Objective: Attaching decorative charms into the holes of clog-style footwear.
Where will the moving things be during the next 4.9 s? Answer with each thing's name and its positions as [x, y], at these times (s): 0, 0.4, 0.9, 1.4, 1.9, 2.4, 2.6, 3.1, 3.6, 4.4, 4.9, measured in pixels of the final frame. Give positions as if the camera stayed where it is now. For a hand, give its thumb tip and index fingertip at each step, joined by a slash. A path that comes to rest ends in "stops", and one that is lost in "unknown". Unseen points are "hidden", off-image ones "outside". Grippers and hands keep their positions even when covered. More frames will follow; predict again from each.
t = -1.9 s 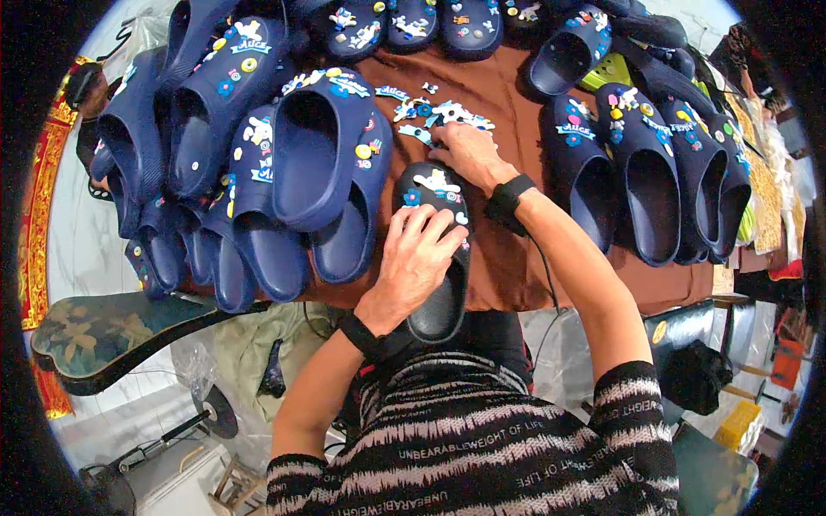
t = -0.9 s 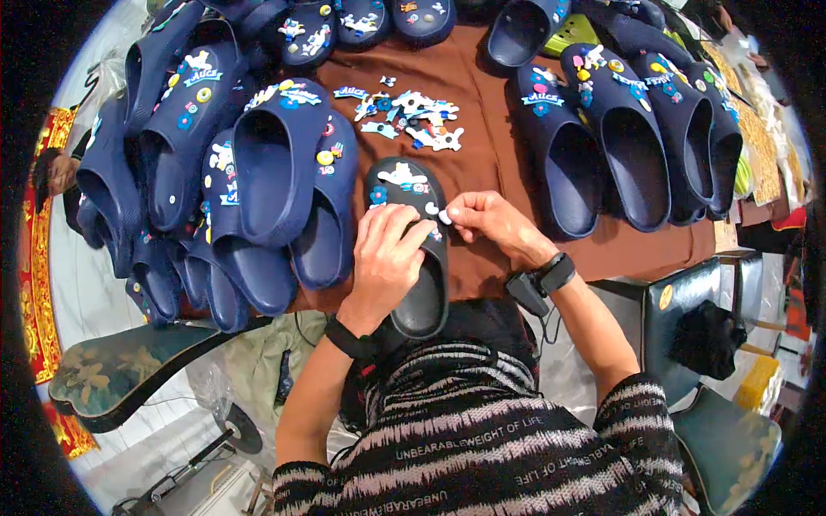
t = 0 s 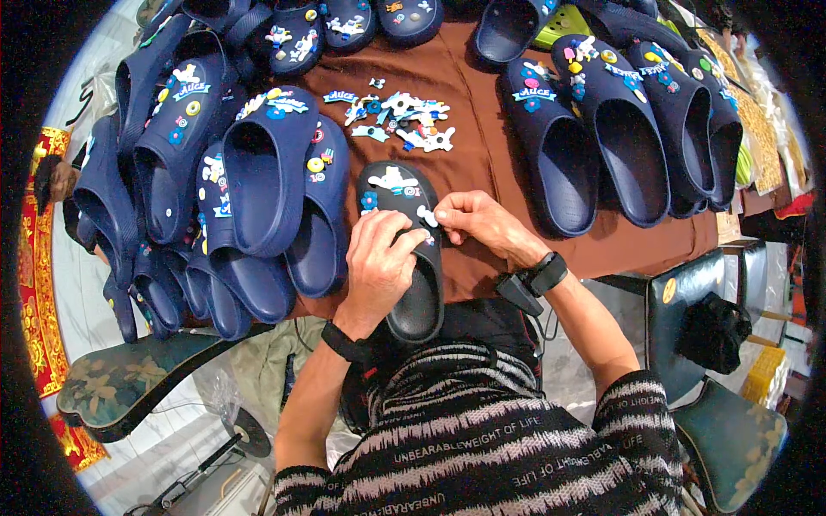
small white oval charm: [431, 219] [427, 160] hidden hidden hidden hidden hidden hidden hidden hidden hidden
small blue and white charm: [377, 83] [377, 83] [377, 83] [377, 83] [377, 83] [377, 83] [377, 83] [377, 83] [377, 83] [381, 86] [394, 87]
right hand: [434, 214]/[437, 228] [427, 160]/[432, 164] [415, 146]/[405, 143] [409, 147]/[402, 139] [424, 159]/[403, 156] [419, 151]/[413, 140] [416, 146]/[411, 136] [431, 128]/[436, 108] [400, 134]/[408, 101] [384, 89]/[381, 80] [393, 88]/[392, 94]

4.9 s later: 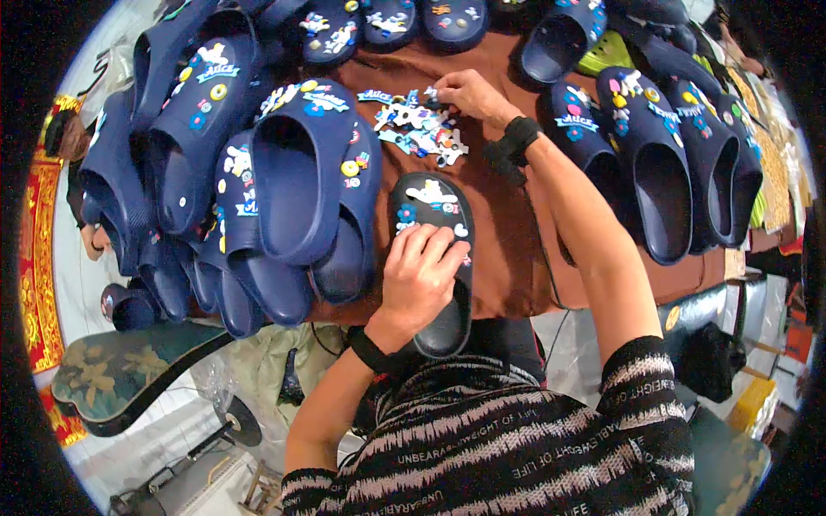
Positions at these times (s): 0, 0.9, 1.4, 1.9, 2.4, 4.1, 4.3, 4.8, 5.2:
small blue and white charm: [431, 93] [464, 242] [461, 242] [454, 244] [458, 246] hidden hidden hidden hidden
left hand: [442, 269]/[463, 247] [433, 264]/[453, 245] [434, 264]/[449, 246] [436, 262]/[447, 251] [433, 258]/[442, 239] [416, 257]/[404, 199] stops
right hand: [431, 95]/[428, 101] [470, 243]/[471, 243] [466, 242]/[466, 239] [477, 260]/[467, 253] [481, 264]/[462, 239] [438, 197]/[425, 178] [438, 201]/[420, 188] [456, 195]/[445, 179] [456, 197]/[439, 183]

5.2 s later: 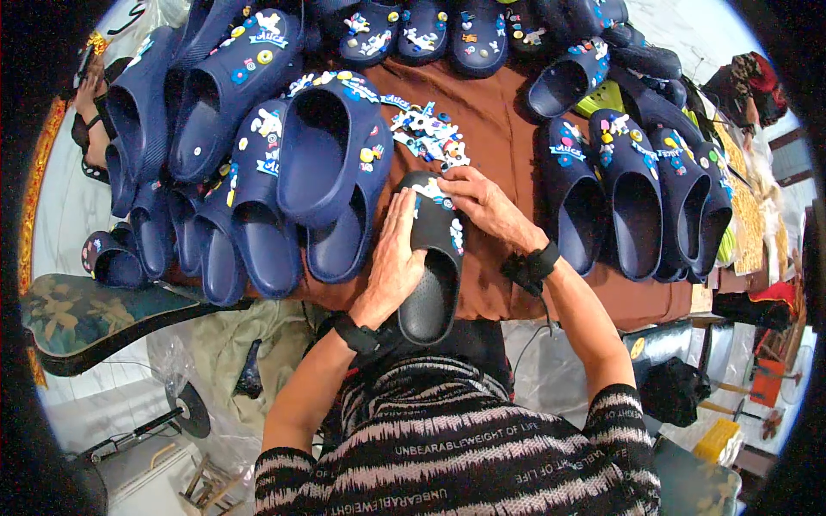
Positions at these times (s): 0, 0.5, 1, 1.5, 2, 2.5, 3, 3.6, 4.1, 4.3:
black clog with charms: [431, 257] [430, 255] [441, 253] [695, 167] [687, 178] stops
navy blue clog: [325, 147] [325, 147] [325, 147] [325, 147] [325, 147] [325, 144] [374, 137] [453, 262] [438, 257] [433, 256]
left hand: [411, 249]/[409, 189] [419, 264]/[386, 206] [429, 260]/[414, 205] [414, 288]/[411, 255] [421, 295]/[419, 266] [412, 293]/[410, 267] [407, 283]/[404, 257] [420, 276]/[407, 233] [420, 250]/[419, 206] [412, 245]/[429, 208]
right hand: [454, 200]/[441, 185] [470, 256]/[476, 229] [467, 277]/[479, 242] [712, 196]/[712, 179] [700, 193]/[712, 177] [336, 146]/[371, 114] [416, 135]/[416, 98] [477, 284]/[496, 243] [464, 187]/[468, 169] [431, 175]/[439, 159]

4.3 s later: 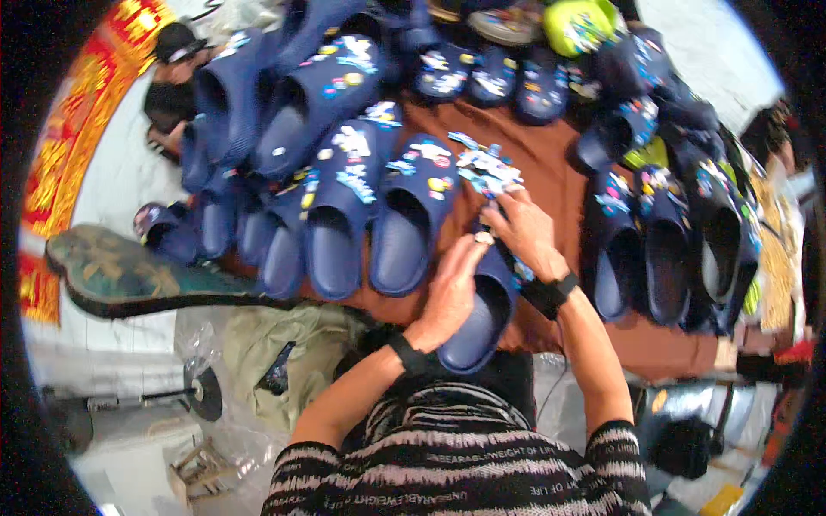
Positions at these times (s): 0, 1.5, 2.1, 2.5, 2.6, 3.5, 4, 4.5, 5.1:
round yellow charm: [513, 225] [513, 225] [513, 225] [502, 224] [503, 224] [500, 163] hidden hidden hidden
right hand: [490, 213]/[498, 199] [508, 216]/[519, 217] [526, 208]/[522, 213] [503, 228]/[515, 233] [501, 226]/[514, 230] [495, 164]/[503, 166] [505, 241]/[515, 235] [503, 237]/[513, 233] [515, 254]/[519, 249]

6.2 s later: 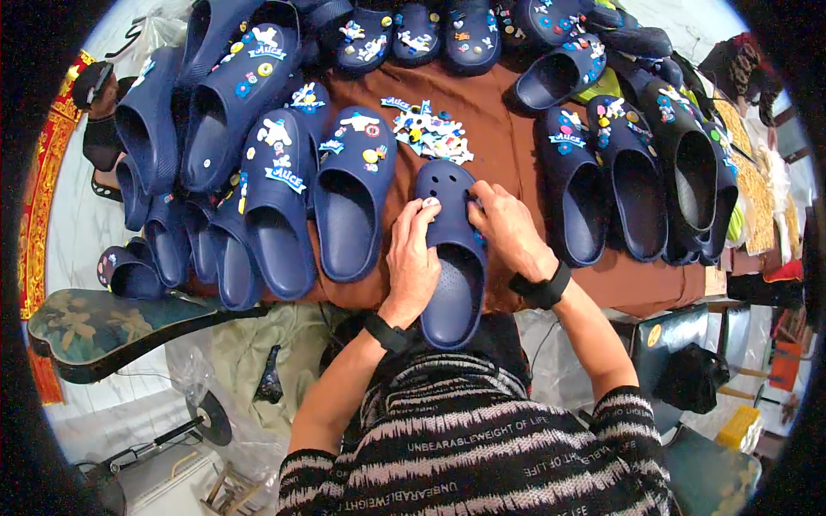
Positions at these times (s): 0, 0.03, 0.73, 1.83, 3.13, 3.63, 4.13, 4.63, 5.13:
blue and white lettered banner charm: [472, 200] [473, 200] [439, 124] hidden hidden hidden hidden hidden hidden
small white ring charm: hidden hidden [479, 223] [479, 223] [479, 223] [474, 223] [483, 222] [492, 222] [454, 126]
right hand: [473, 208]/[476, 198] [473, 207]/[477, 199] [451, 115]/[453, 125] [470, 216]/[481, 214] [495, 222]/[492, 222] [471, 223]/[485, 219] [473, 217]/[486, 221] [499, 215]/[491, 227] [455, 125]/[458, 130]

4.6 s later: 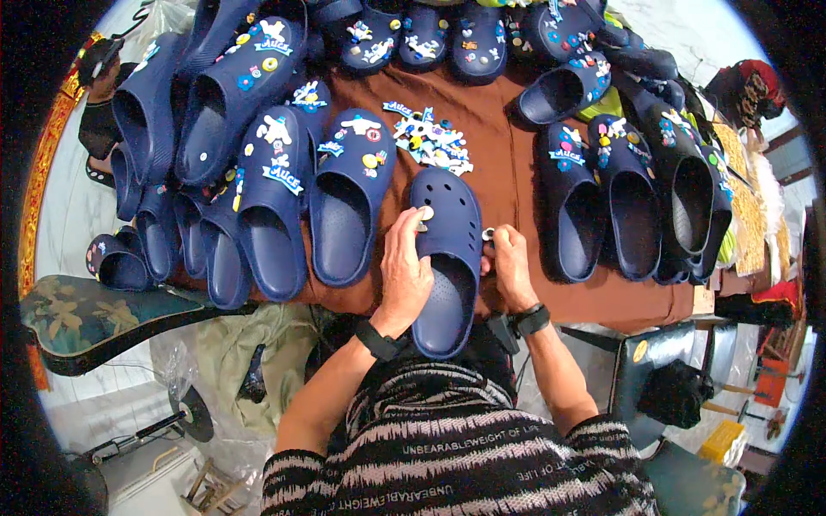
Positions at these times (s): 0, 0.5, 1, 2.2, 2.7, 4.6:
small white ring charm: [488, 235] [457, 136] hidden hidden hidden hidden
round white button charm: [426, 213] [426, 213] [419, 217] [453, 135] hidden hidden
left hand: [422, 256]/[425, 211] [409, 258]/[421, 212] [411, 257]/[412, 219] [413, 258]/[423, 216] [410, 256]/[427, 218] [437, 258]/[443, 222]
right hand: [495, 228]/[486, 240] [458, 135]/[460, 140] [427, 217]/[419, 210] [446, 142]/[449, 130] [433, 137]/[430, 126] [453, 189]/[473, 192]

